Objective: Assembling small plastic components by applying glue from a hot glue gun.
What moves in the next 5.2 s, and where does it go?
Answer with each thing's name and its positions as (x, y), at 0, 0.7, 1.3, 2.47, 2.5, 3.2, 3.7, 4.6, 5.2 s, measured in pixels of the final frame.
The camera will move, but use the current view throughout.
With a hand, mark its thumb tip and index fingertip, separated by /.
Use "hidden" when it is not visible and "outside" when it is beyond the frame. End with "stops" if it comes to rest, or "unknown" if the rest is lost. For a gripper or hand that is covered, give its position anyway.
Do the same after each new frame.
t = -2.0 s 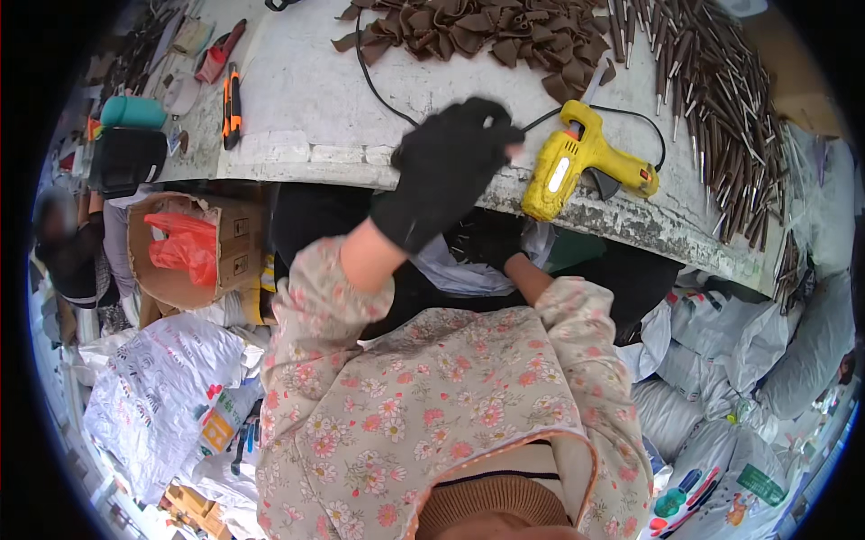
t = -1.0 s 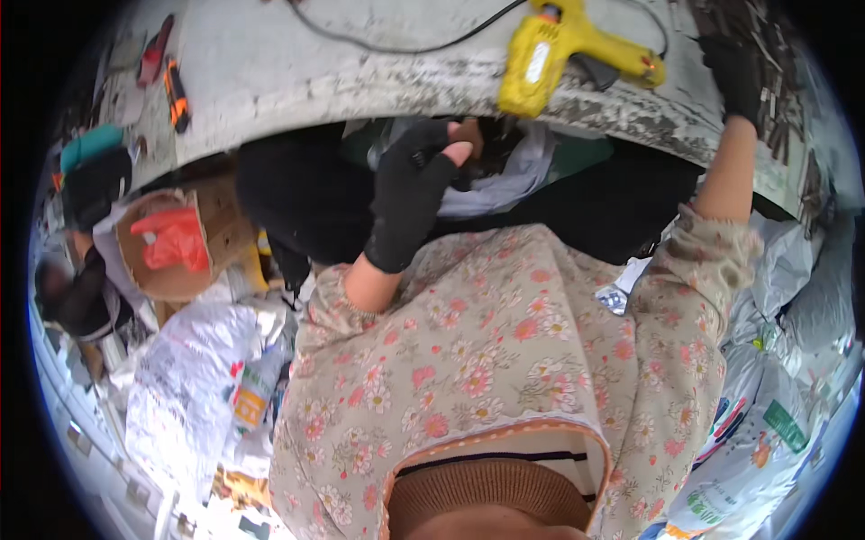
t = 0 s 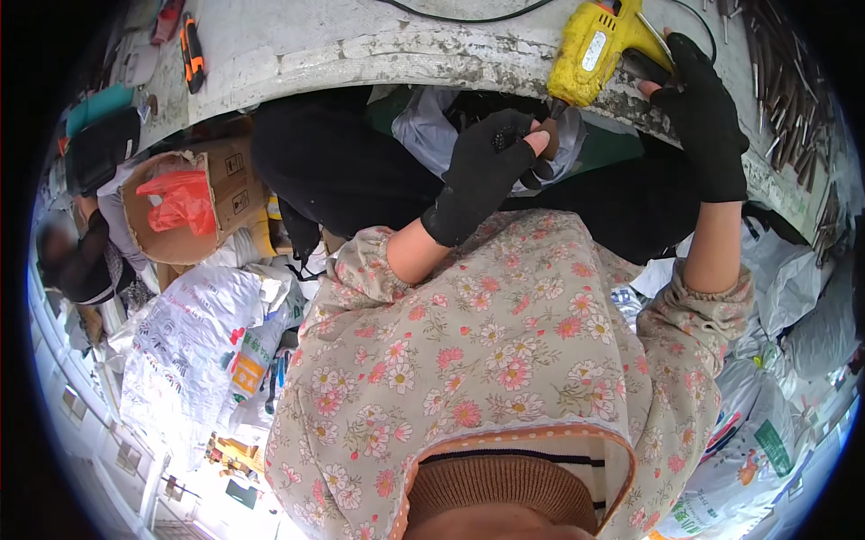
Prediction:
brown leaf-shaped piece: (547, 138) (513, 145) (520, 178) hidden hidden hidden hidden hidden hidden
brown handle with metal tip: (665, 51) (592, 181) (574, 209) hidden hidden hidden hidden hidden hidden
brown handle with metal tip: hidden hidden hidden hidden hidden hidden hidden (779, 67) (661, 47)
left hand: (538, 139)/(541, 129) (503, 109)/(515, 137) (518, 134)/(519, 159) outside outside outside outside (512, 134)/(523, 144) (528, 138)/(534, 129)
right hand: (648, 80)/(667, 33) (602, 217)/(595, 159) (589, 221)/(572, 189) (480, 137)/(470, 112) (480, 136)/(471, 111) (489, 146)/(474, 125) (671, 201)/(656, 189) (776, 75)/(764, 48) (642, 76)/(669, 38)

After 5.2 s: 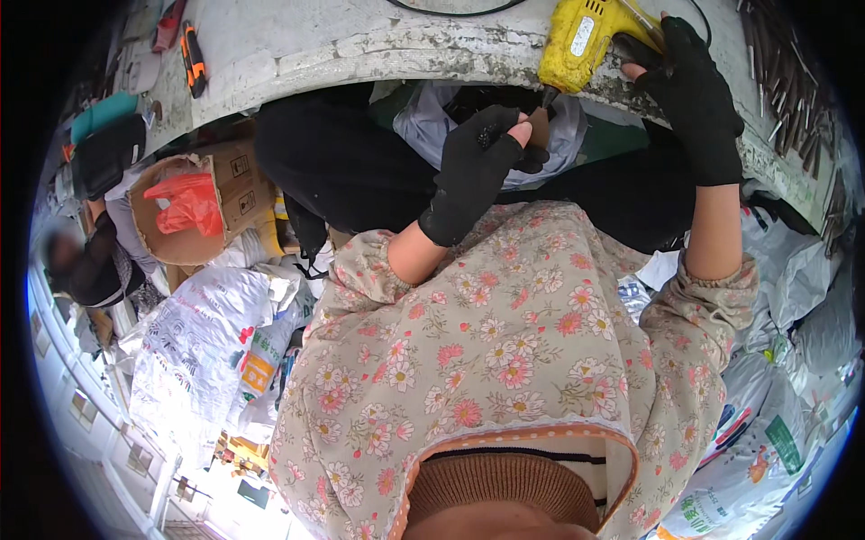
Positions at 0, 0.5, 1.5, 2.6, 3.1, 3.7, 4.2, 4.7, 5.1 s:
brown leaf-shaped piece: (538, 128) (529, 133) (510, 166) hidden hidden hidden hidden hidden hidden
brown handle with metal tip: (654, 32) (649, 37) (555, 193) hidden hidden hidden hidden hidden hidden
brown leaf-shaped piece: hidden hidden hidden outside (472, 12) (528, 136) (539, 126) (507, 135) (522, 160)
brown handle with metal tip: hidden hidden hidden hidden (752, 41) (656, 32) (661, 40) (583, 168) (576, 192)
left hand: (523, 128)/(529, 119) (512, 122)/(523, 119) (509, 136)/(513, 148) outside (483, 24)/outside (519, 139)/(520, 124) (531, 129)/(532, 116) (499, 92)/(507, 120) (520, 112)/(523, 143)
right hand: (637, 62)/(662, 23) (641, 68)/(658, 22) (580, 214)/(558, 179) (737, 45)/(743, 41) (749, 55)/(743, 47) (642, 55)/(659, 17) (653, 72)/(668, 25) (604, 201)/(593, 153) (607, 219)/(585, 179)

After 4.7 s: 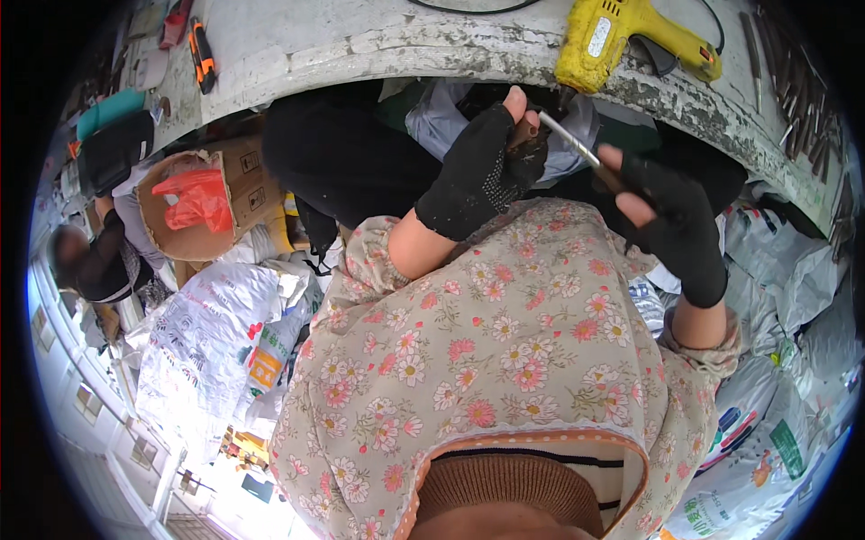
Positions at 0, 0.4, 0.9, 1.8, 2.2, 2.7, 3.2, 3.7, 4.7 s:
brown leaf-shaped piece: (523, 134) (539, 160) (526, 159) hidden hidden hidden hidden hidden hidden
brown handle with metal tip: (599, 169) (592, 193) (561, 176) hidden hidden hidden hidden hidden hidden
brown leaf-shaped piece: hidden hidden hidden (483, 14) (502, 83) (553, 133) (556, 125) (531, 122) (521, 157)
brown handle with metal tip: hidden hidden hidden hidden hidden (672, 33) (669, 35) (602, 131) (573, 179)
left hand: (515, 91)/(523, 119) (537, 112)/(540, 143) (531, 163)/(527, 152) (491, 32)/(491, 5) (495, 96)/(494, 74) (543, 138)/(543, 122) (547, 128)/(546, 118) (510, 85)/(533, 112) (543, 166)/(535, 156)
right hand: (619, 202)/(609, 154) (622, 221)/(602, 180) (569, 192)/(558, 164) (706, 124)/(696, 111) (758, 63)/(755, 56) (651, 58)/(677, 18) (658, 61)/(671, 19) (620, 165)/(615, 115) (586, 198)/(577, 168)

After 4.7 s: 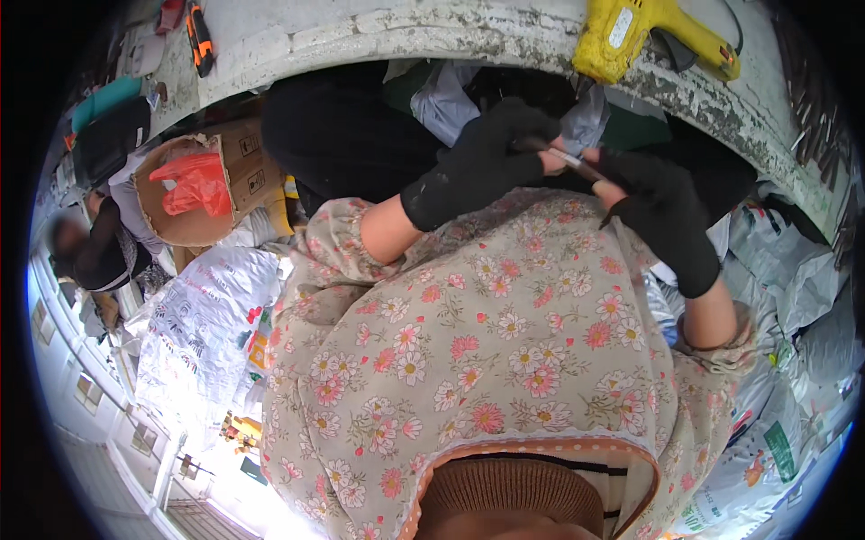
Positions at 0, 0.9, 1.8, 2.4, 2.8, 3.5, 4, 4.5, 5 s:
brown leaf-shaped piece: hidden outside (556, 114) (563, 115) (524, 110) (533, 145) (509, 138) hidden hidden
brown handle with metal tip: hidden hidden (731, 59) (689, 39) (628, 133) (578, 173) (539, 148) hidden hidden
left hand: (555, 155)/(547, 144) outside (551, 122)/(547, 104) (560, 119)/(555, 104) (504, 68)/(523, 96) (537, 99)/(539, 118) (508, 144)/(508, 132) outside (471, 27)/(459, 16)
right hand: (598, 191)/(590, 159) (665, 163)/(650, 150) (720, 64)/(737, 34) (683, 59)/(700, 19) (640, 169)/(640, 122) (613, 212)/(587, 167) (550, 168)/(541, 143) (524, 142)/(506, 118) (737, 45)/(747, 24)

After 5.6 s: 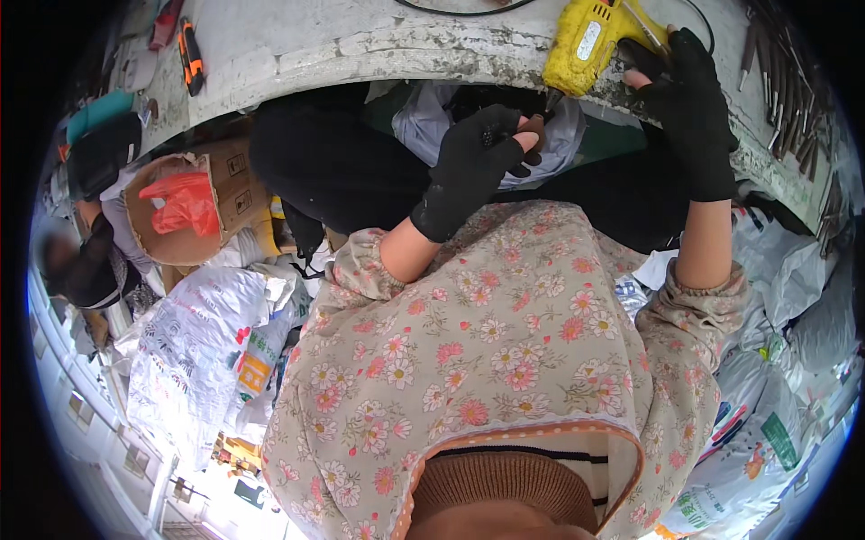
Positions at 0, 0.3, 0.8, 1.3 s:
brown leaf-shaped piece: (532, 131) (540, 128) (526, 135) (511, 141)
brown handle with metal tip: (661, 46) (663, 43) (645, 53) (577, 182)
left hand: (528, 138)/(527, 122) (534, 132)/(535, 118) (510, 110)/(522, 124) (503, 98)/(508, 135)
right hand: (641, 73)/(674, 32) (642, 69)/(666, 22) (641, 80)/(658, 38) (609, 211)/(590, 172)

